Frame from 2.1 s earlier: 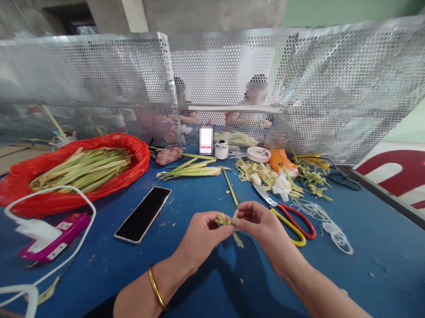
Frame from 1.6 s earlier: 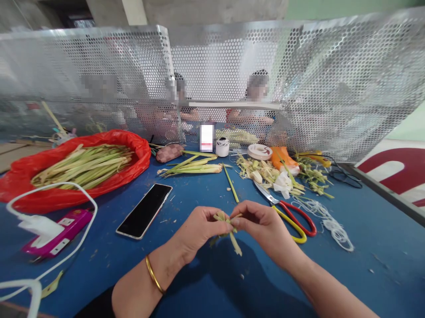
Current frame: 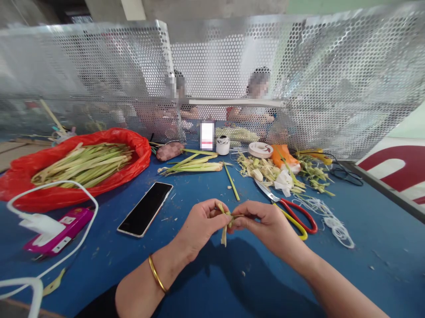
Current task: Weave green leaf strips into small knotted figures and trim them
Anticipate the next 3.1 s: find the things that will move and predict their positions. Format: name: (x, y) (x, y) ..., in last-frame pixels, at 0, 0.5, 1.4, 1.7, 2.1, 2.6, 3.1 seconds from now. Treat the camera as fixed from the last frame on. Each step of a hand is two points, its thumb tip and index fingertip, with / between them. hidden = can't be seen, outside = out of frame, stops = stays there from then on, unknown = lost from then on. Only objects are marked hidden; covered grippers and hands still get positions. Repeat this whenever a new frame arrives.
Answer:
left hand: (235, 216)/(229, 215) (235, 214)/(232, 217) (233, 212)/(233, 218) (235, 215)/(232, 224) (234, 216)/(230, 223) (229, 210)/(227, 224) (232, 219)/(231, 232)
right hand: (234, 220)/(231, 224) (239, 218)/(231, 226) (236, 218)/(232, 226) (235, 218)/(231, 224) (232, 217)/(229, 219) (241, 222)/(235, 210) (289, 183)/(283, 184)

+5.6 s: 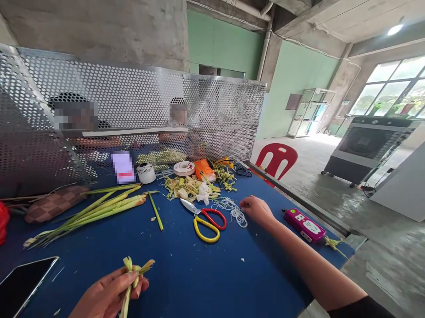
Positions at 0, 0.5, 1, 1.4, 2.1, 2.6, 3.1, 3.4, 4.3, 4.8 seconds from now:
woven green leaf figure: hidden (152, 254) (168, 246) (192, 223) (223, 221) (200, 219) (156, 220) (158, 222) (149, 219) (166, 202)
tangle of white string: (232, 209) (233, 210) (234, 208) (233, 205) (232, 211) (233, 210) (228, 216) (234, 210) (218, 211) (208, 234)
right hand: (245, 209)/(241, 209) (246, 194)/(244, 196) (241, 204)/(242, 207) (237, 195)/(244, 199) (235, 199)/(240, 204) (242, 200)/(247, 203) (245, 203)/(243, 204) (209, 221)/(211, 225) (224, 206)/(220, 210) (219, 238)/(213, 241)

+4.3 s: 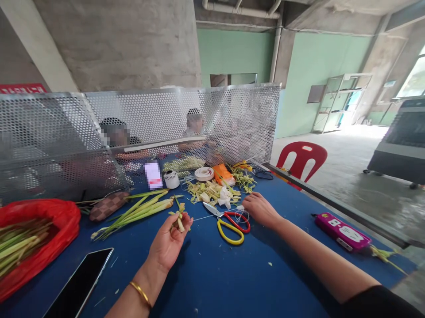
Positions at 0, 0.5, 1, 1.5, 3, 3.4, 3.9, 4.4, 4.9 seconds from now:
woven green leaf figure: (180, 217) (194, 203) (205, 188) (193, 199) (165, 238) (147, 257) (160, 264) (166, 267) (168, 272)
red and yellow handled scissors: (228, 222) (228, 222) (225, 235) (278, 291) (267, 227) stops
tangle of white string: (240, 213) (233, 233) stops
short piece of white string: hidden hidden hidden hidden (174, 268) (163, 259) (182, 244) (180, 249) (178, 253)
left hand: (178, 216)/(178, 214) (192, 198)/(192, 197) (203, 185)/(204, 183) (192, 194)/(191, 193) (166, 232)/(167, 233) (150, 249)/(155, 251) (165, 256)/(171, 257) (168, 262)/(174, 267) (169, 263)/(176, 271)
right hand: (245, 208)/(242, 211) (243, 238)/(238, 241) (240, 247)/(225, 225) (276, 282)/(275, 304) (227, 227)/(223, 223) (162, 260)/(167, 264) (187, 230)/(187, 236) (174, 264)/(170, 260) (177, 262)/(175, 274)

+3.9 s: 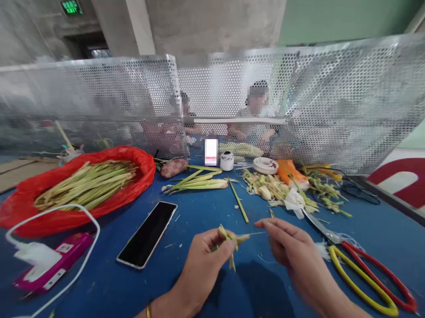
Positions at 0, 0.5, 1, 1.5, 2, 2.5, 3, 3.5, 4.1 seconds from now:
woven green leaf figure: (231, 242) (237, 249) (240, 255) (232, 242) (242, 253) (232, 242) (247, 262) (230, 238) (245, 255)
short piece of white string: (254, 233) (252, 237) (250, 240) (247, 244) (245, 245) (243, 245) (250, 258) (236, 246) (249, 253)
left hand: (238, 237)/(242, 240) (243, 247)/(246, 254) (245, 248)/(251, 260) (236, 235)/(243, 242) (246, 249)/(251, 250) (239, 237)/(238, 243) (253, 260)/(255, 270) (233, 235)/(236, 241) (244, 257)/(247, 268)
right hand: (262, 219)/(254, 225) (246, 251)/(241, 244) (250, 250)/(248, 262) (254, 236)/(244, 227) (251, 244)/(240, 229) (251, 243)/(253, 256) (244, 241)/(252, 254) (246, 254)/(241, 260) (249, 240)/(251, 255)

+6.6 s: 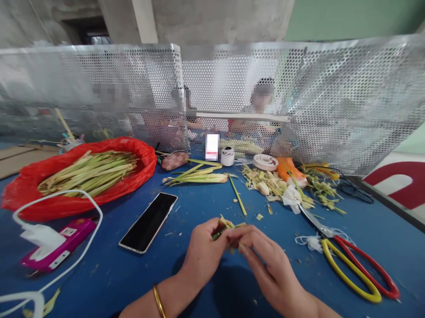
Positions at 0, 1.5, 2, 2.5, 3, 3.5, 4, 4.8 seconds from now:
woven green leaf figure: (230, 230) (230, 232) (233, 242) (233, 229) (230, 233) (230, 228) (227, 226) (249, 277)
short piece of white string: hidden hidden hidden hidden hidden hidden (241, 228) (247, 259)
left hand: (234, 227)/(236, 234) (236, 234)/(239, 241) (236, 246)/(238, 259) (239, 229)/(239, 230) (235, 233)/(238, 238) (232, 228)/(235, 231) (228, 229)/(232, 230) (247, 273)/(253, 271)
right hand: (246, 247)/(243, 259) (246, 237)/(244, 253) (244, 232)/(245, 249) (243, 234)/(246, 248) (243, 246)/(241, 259) (248, 235)/(247, 250) (246, 226)/(249, 238) (254, 251)/(254, 265)

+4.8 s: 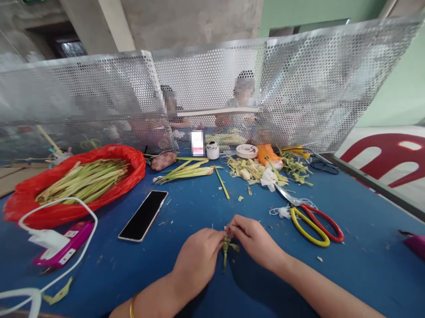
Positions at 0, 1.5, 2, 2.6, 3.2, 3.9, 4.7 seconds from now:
short piece of white string: (225, 233) (222, 234) (218, 230) (216, 229) (221, 226) stops
left hand: (224, 243)/(230, 241) (223, 221)/(220, 232) (224, 236)/(224, 235) (224, 232)/(220, 231) (225, 223)/(219, 228) (224, 225)/(218, 227) (216, 228)/(218, 230)
right hand: (230, 226)/(231, 237) (227, 231)/(231, 243) (218, 220)/(221, 229) (225, 231)/(222, 232) (228, 227)/(227, 229) (224, 234)/(228, 237) (227, 228)/(219, 226)

